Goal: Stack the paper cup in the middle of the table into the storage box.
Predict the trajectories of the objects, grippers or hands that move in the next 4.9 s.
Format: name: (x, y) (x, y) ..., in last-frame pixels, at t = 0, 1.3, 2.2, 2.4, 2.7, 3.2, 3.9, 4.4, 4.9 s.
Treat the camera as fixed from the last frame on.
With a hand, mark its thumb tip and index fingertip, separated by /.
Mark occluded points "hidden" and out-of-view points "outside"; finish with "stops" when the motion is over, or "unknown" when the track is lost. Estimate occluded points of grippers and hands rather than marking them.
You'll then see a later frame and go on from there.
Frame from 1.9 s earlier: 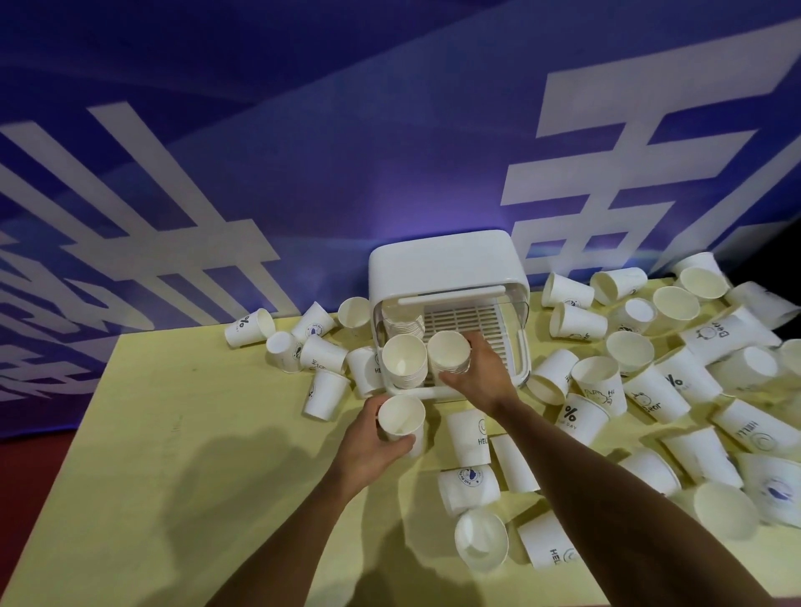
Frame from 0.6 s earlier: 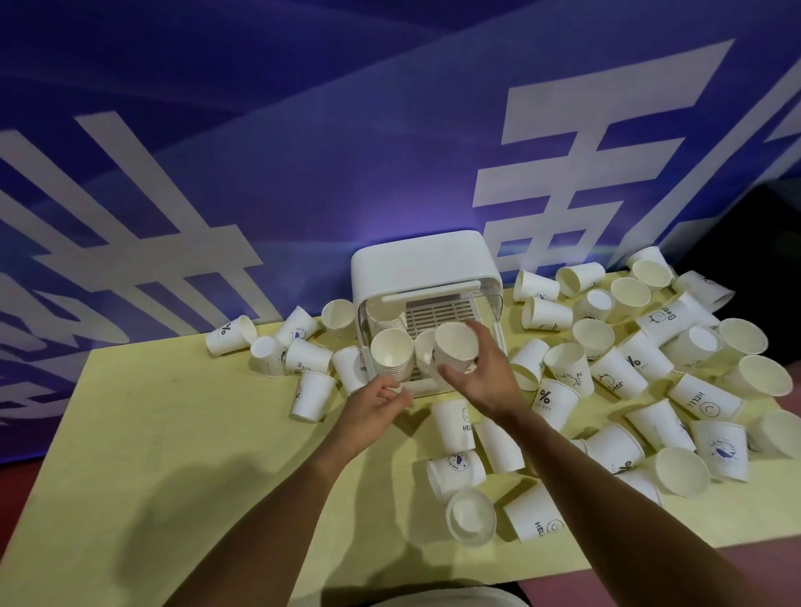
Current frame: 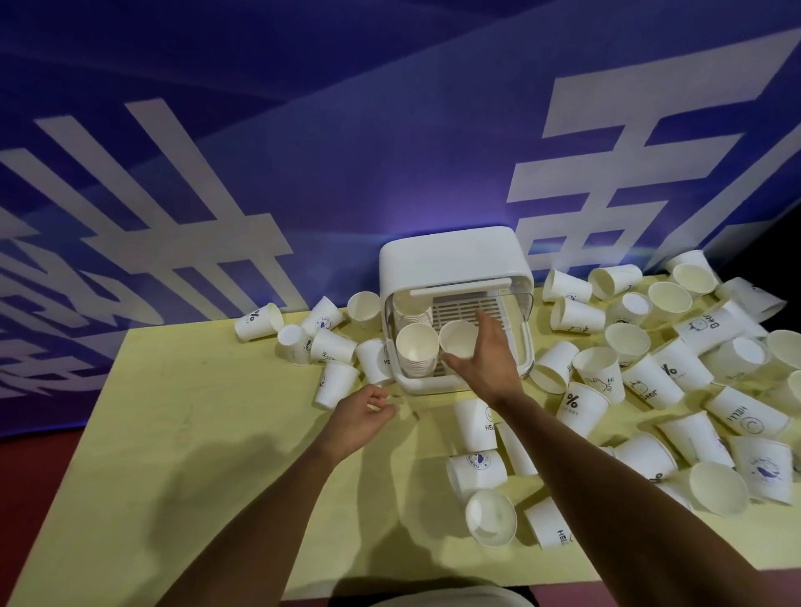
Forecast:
white paper cup with dark print: (335, 384) (333, 380) (316, 395) (311, 401) (318, 398) (350, 364) (384, 367) (421, 371) (469, 325)
white paper cup with small print: (332, 347) (332, 347) (319, 346) (313, 346) (319, 347) (407, 331) (460, 339) (458, 337) hidden
left hand: (393, 407)/(389, 397) (335, 404)/(315, 387) (316, 417)/(303, 400) (313, 421)/(296, 403) (324, 417)/(301, 395) (358, 386)/(338, 363) (391, 393)/(374, 363) (424, 400)/(414, 373) (421, 407)/(413, 385)
right hand: (444, 354)/(478, 311) (337, 369)/(343, 345) (318, 361)/(328, 334) (311, 358)/(326, 335) (316, 358)/(335, 328) (393, 348)/(426, 302) (445, 354)/(477, 312) (425, 368)/(444, 345) (452, 330)/(482, 297)

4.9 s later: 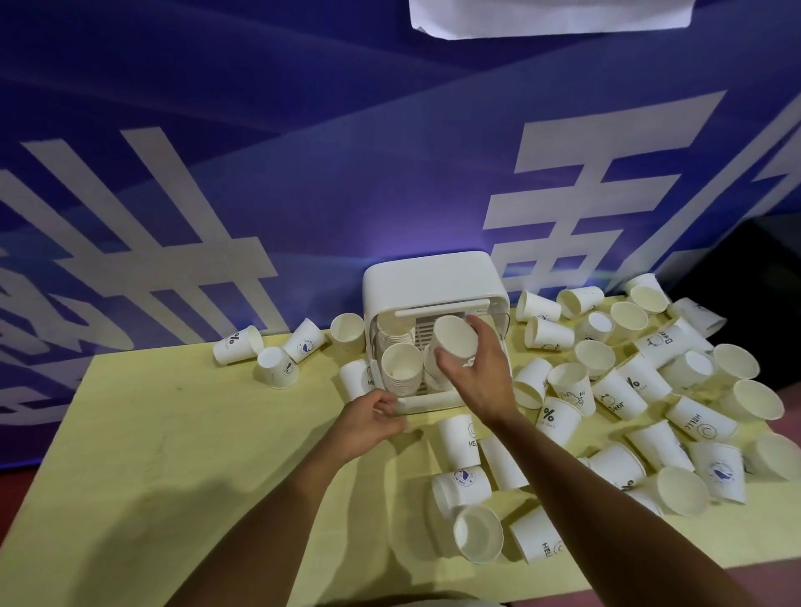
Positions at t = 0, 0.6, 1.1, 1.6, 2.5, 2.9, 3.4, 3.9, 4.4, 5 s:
white paper cup with dark print: (453, 343) (440, 356) (439, 360) (447, 361) (447, 361) (447, 361) (447, 361) (447, 361) (447, 361) hidden
paper cup with percent sign: (238, 345) (238, 345) (238, 345) (238, 345) (238, 345) (238, 345) (250, 348) (254, 373) (299, 402) (353, 413)
paper cup with blue logo: (277, 365) (277, 365) (277, 365) (277, 365) (277, 365) (277, 365) (270, 373) (292, 364) (327, 362) (425, 347)
left hand: (408, 425)/(399, 404) (371, 439)/(368, 424) (367, 447)/(365, 432) (345, 426)/(339, 412) (222, 394)/(214, 377) (228, 372)/(212, 344) (248, 363)/(233, 337) (259, 390)/(238, 386) (305, 420)/(293, 421) (357, 435)/(345, 421)
right hand: (438, 348)/(465, 316) (430, 378)/(451, 341) (431, 381)/(451, 346) (385, 370)/(391, 345) (260, 373)/(264, 348) (262, 380)/(262, 350) (267, 381)/(269, 353) (291, 381)/(305, 356) (325, 380)/(351, 354) (420, 370)/(443, 331)

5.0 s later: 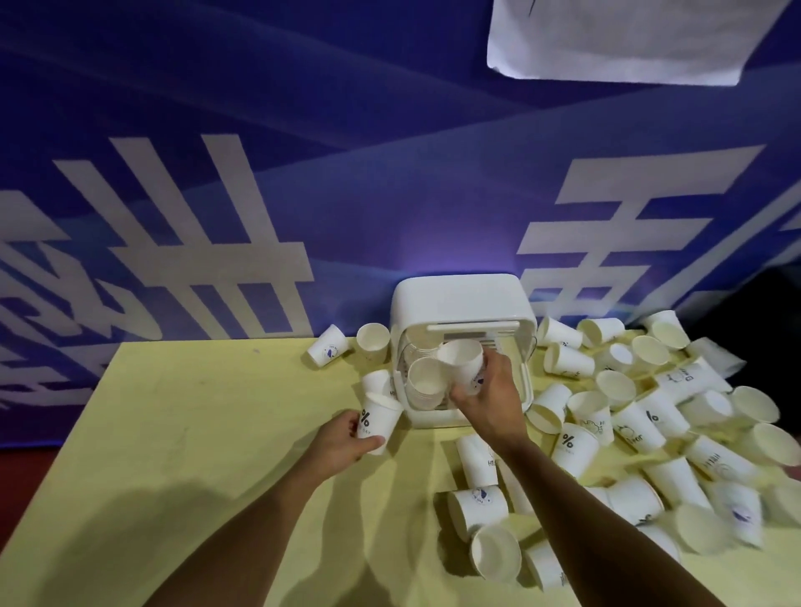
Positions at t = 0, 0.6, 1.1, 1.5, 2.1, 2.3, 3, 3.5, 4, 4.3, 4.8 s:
paper cup with percent sign: (378, 421) (392, 432) (415, 432) (445, 428) (490, 361) (480, 362) (464, 374) stops
paper cup with blue logo: (461, 362) (476, 361) (478, 376) (480, 381) (480, 381) hidden hidden hidden hidden hidden hidden
left hand: (383, 442)/(369, 428) (398, 454)/(382, 437) (421, 453)/(411, 433) (453, 453)/(440, 430) (446, 448)/(429, 430) (439, 450)/(424, 432) (428, 453)/(416, 438) (428, 463)/(415, 446) (422, 462)/(411, 447) (400, 451)/(384, 435) (336, 416)/(320, 407)
right hand: (452, 384)/(476, 348) (459, 378)/(483, 351) (472, 386)/(490, 369) (453, 408)/(470, 395) (477, 366)/(505, 341) (468, 369)/(495, 340) (454, 384)/(477, 358) (452, 387)/(475, 358) (454, 388)/(471, 362) (417, 389)/(425, 367) (353, 406)/(362, 377)

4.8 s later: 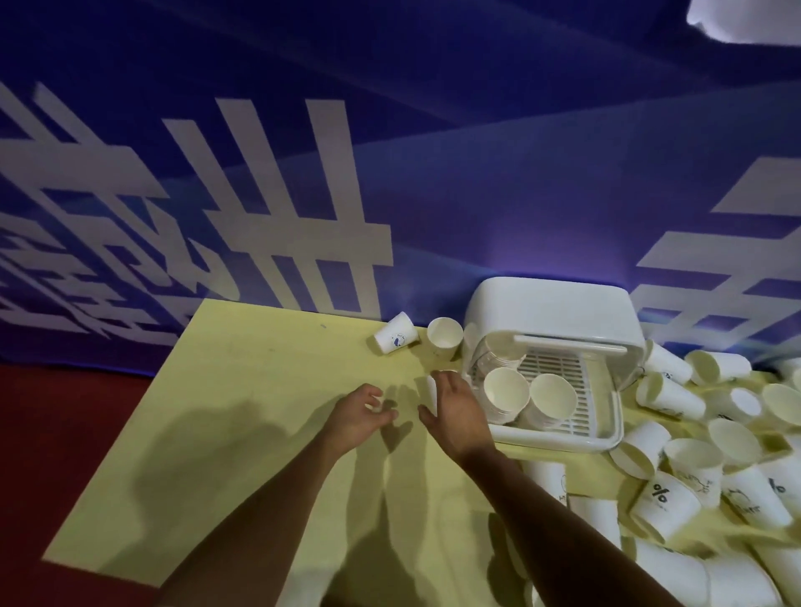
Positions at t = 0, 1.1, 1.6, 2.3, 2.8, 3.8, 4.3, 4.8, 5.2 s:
paper cup with blue logo: (394, 333) (397, 331) (392, 341) (407, 359) (433, 389) (483, 383) (505, 376) (503, 378) (504, 390)
paper cup with HELLO print: (434, 389) (425, 388) (420, 385) (460, 362) (557, 377) (545, 396) stops
left hand: (399, 414)/(383, 400) (399, 351)/(383, 321) (392, 356)/(376, 341) (410, 377)/(390, 359) (434, 408)/(416, 384) (494, 414)/(471, 380) (517, 406)/(492, 375) (518, 408)/(490, 373) (519, 413)/(491, 373)
right hand: (419, 407)/(432, 377) (423, 408)/(435, 379) (416, 396)/(436, 367) (455, 388)/(482, 349) (544, 410)/(584, 366) (545, 416)/(579, 385) (546, 414)/(580, 386) (536, 410)/(569, 384) (529, 414)/(564, 386)

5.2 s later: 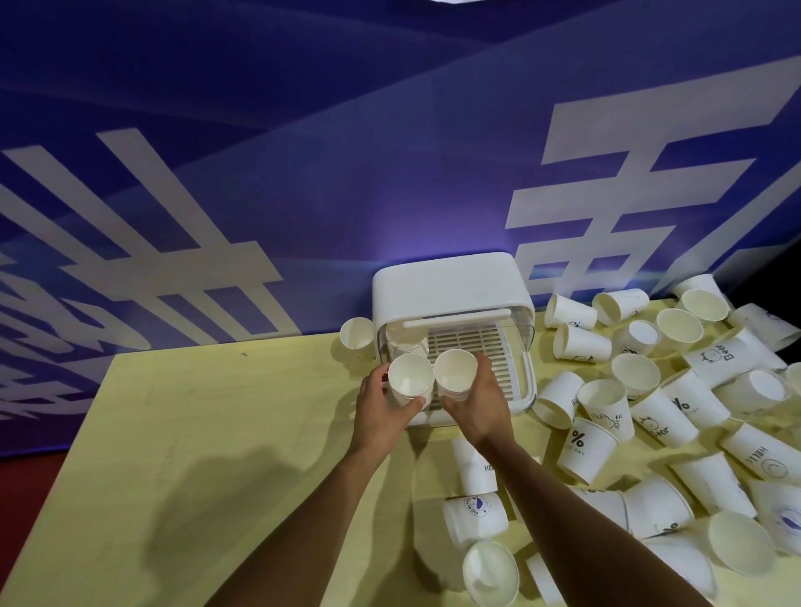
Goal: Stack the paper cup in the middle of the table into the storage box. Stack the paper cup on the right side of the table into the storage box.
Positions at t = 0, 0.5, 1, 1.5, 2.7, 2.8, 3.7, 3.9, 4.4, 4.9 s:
stack of paper cups: (454, 380) (451, 349) (452, 340) (453, 343) stops
white paper cup: (358, 335) (358, 335) (358, 335) (358, 335) (358, 335) (358, 335) (357, 337) (359, 336) (347, 355) (339, 428)
left hand: (425, 398)/(395, 364) (414, 412)/(384, 376) (406, 420)/(375, 385) (399, 436)/(373, 397) (376, 450)/(351, 414) (372, 453)/(347, 417) (364, 361)/(335, 336) (375, 352)/(341, 327) (364, 368)/(336, 347) (355, 439)/(331, 414)
right hand: (437, 396)/(467, 360) (432, 367)/(464, 340) (437, 355)/(467, 328) (442, 366)/(469, 335) (431, 387)/(458, 367) (426, 398)/(453, 376) (389, 464)/(394, 444) (393, 464)/(398, 444) (457, 436)/(467, 422) (465, 447)/(489, 430)

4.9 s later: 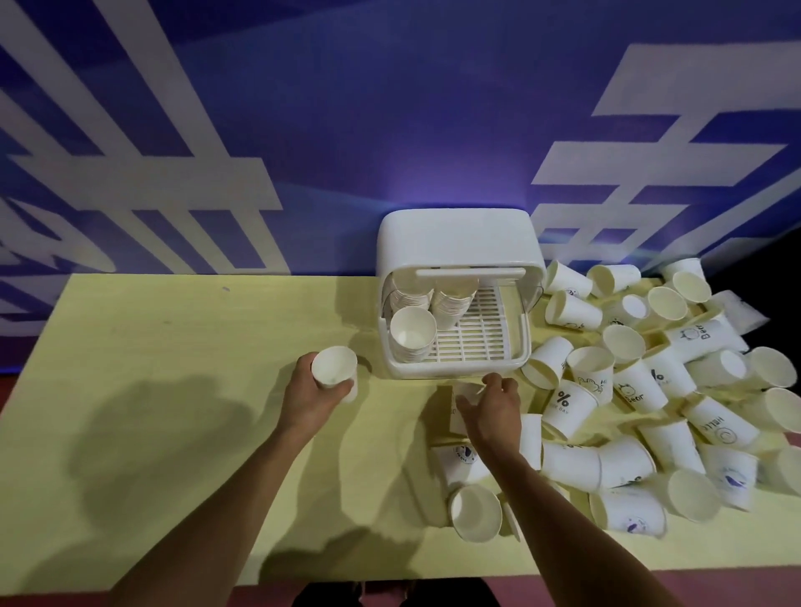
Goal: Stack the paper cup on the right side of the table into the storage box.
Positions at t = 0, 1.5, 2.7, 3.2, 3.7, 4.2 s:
white paper cup: (335, 372) (394, 405) (418, 392) (463, 369) (470, 330) (454, 338)
paper cup with HELLO print: (467, 408) (460, 329) (463, 343) (463, 343) hidden hidden
left hand: (353, 384)/(327, 357) (406, 425)/(391, 389) (435, 405)/(405, 379) (427, 400)/(398, 372) (414, 383)/(386, 354) (428, 356)/(394, 320)
right hand: (459, 400)/(483, 385) (442, 344)/(470, 312) (434, 408)/(439, 369) (449, 389)/(473, 347) (453, 347)/(482, 310) (437, 357)/(467, 319)

